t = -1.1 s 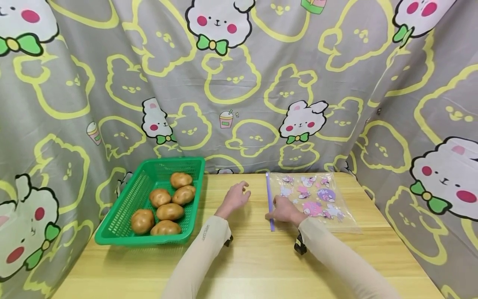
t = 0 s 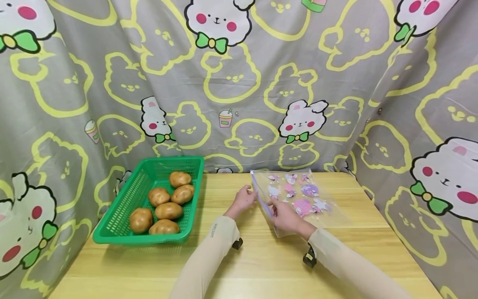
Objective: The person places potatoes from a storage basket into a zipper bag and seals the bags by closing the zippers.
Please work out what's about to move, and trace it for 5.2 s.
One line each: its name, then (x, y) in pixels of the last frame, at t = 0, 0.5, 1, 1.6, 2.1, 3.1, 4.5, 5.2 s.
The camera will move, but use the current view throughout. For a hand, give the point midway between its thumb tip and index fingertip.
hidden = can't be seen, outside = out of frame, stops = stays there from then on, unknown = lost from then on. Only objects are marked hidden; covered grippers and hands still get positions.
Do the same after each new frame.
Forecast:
clear zipper bag with purple cartoon print: (297, 199) (289, 199) (288, 200) (286, 198) (285, 197) (285, 195) (281, 194) (281, 197)
right hand: (270, 213) (265, 213) (261, 210) (262, 207) (263, 206) (263, 200) (273, 189) (279, 186)

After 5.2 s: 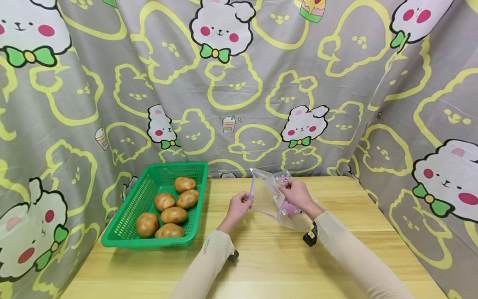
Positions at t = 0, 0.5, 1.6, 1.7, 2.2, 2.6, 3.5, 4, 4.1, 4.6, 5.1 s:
left hand: (253, 200) (250, 200) (243, 198) (242, 199) (246, 199) (251, 195) (223, 163) (205, 169) (202, 170) (199, 180) (197, 187)
right hand: (282, 190) (285, 184) stops

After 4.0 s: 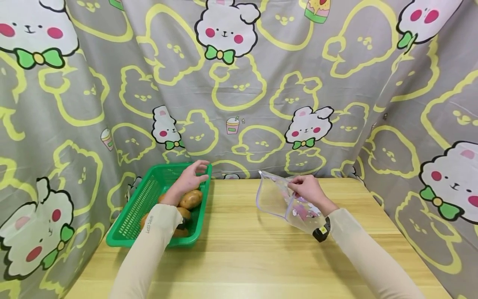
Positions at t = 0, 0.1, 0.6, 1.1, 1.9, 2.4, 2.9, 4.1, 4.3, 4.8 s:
brown potato: (190, 199) (190, 199) (190, 199) (190, 199) (190, 199) (191, 200) (190, 200) (188, 190) (188, 184) (189, 170)
left hand: (208, 169) (206, 171) (203, 181) (201, 188) (198, 193) (197, 196) (192, 202) (190, 188) (188, 180) (189, 166)

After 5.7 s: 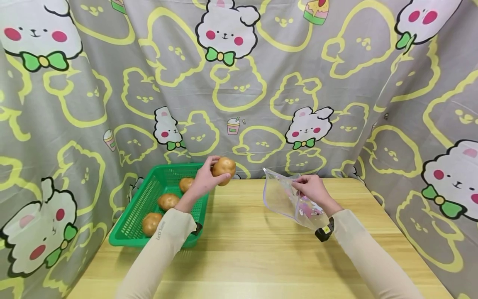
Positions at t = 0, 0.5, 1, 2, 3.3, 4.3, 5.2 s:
brown potato: (223, 170) (237, 179) (248, 183) (261, 191) (280, 201) stops
left hand: (226, 167) (240, 174) (251, 178) (264, 186) (266, 195) (231, 200) (187, 205)

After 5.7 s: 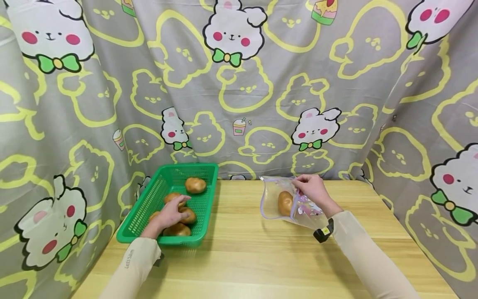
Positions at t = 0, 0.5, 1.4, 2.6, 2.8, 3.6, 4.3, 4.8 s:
brown potato: (184, 216) (185, 215) (185, 214) (184, 202) (184, 198) (206, 183) (237, 184) (251, 186)
left hand: (190, 207) (186, 209) (187, 213) (183, 202) (182, 197) (206, 182) (236, 183) (251, 186)

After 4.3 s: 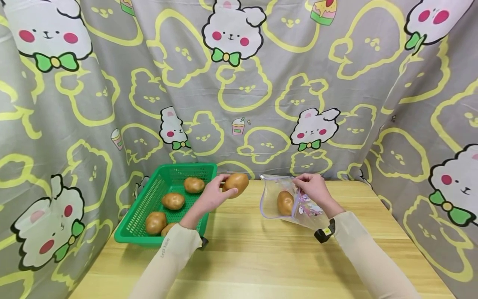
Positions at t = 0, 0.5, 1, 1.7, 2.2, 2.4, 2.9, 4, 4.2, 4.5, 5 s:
brown potato: (235, 184) (249, 186) (258, 191) (268, 198) (272, 200) (272, 201) (273, 201) (287, 208) stops
left hand: (235, 183) (249, 187) (259, 191) (269, 197) (273, 200) (273, 202) (274, 201) (254, 194) (245, 193) (226, 196) (200, 207)

